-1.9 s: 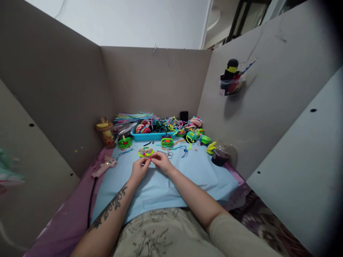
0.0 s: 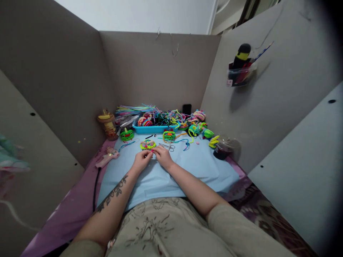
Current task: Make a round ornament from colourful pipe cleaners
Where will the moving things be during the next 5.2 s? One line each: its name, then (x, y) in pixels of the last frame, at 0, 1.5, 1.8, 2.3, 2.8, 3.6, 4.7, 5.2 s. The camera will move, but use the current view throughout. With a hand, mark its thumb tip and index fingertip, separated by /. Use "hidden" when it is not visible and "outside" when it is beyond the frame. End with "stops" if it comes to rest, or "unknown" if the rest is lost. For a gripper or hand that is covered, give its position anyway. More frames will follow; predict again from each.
left hand: (153, 153)/(154, 156) (151, 152)/(152, 156) (153, 153)/(152, 156) (153, 153)/(152, 153) (150, 150)/(150, 148) (151, 152)/(150, 156) (152, 152)/(151, 154) (152, 152)/(151, 152)

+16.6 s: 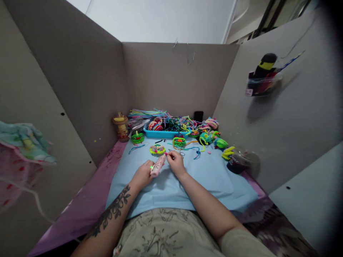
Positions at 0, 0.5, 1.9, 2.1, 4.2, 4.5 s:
small pink pipe cleaner piece: (167, 153) (167, 154) (164, 154) (162, 153) hidden (157, 150)
pink hot glue gun: (158, 166) (158, 167) (107, 164) stops
left hand: (156, 171)/(155, 171) (156, 171)/(155, 172) (135, 159)/(133, 154) (148, 154)/(148, 153) (155, 158)/(160, 153) (154, 157)/(159, 151)
right hand: (169, 156)/(167, 158) (169, 155)/(168, 157) (165, 155)/(165, 158) (162, 154)/(164, 156) unknown

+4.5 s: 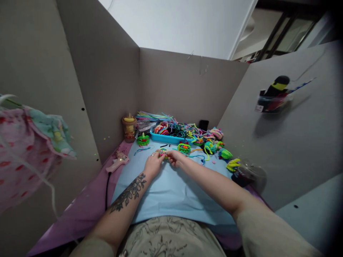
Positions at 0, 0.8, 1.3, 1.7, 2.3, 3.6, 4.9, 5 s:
small pink pipe cleaner piece: (164, 153) (163, 153) (167, 152) (165, 152) (171, 150) (172, 154) (174, 152) (175, 151)
pink hot glue gun: (117, 163) (117, 163) (117, 163) (126, 156) hidden (169, 167) (132, 155) hidden
left hand: (161, 161)/(166, 155) (155, 158)/(159, 155) (136, 152)/(134, 153) (125, 160)/(117, 156) unknown
right hand: (166, 155)/(168, 156) (165, 152)/(164, 150) (167, 152)/(166, 151) (162, 154)/(162, 153) (173, 150)/(173, 151) (172, 154)/(171, 154) (175, 152)/(175, 151) (176, 151)/(176, 151)

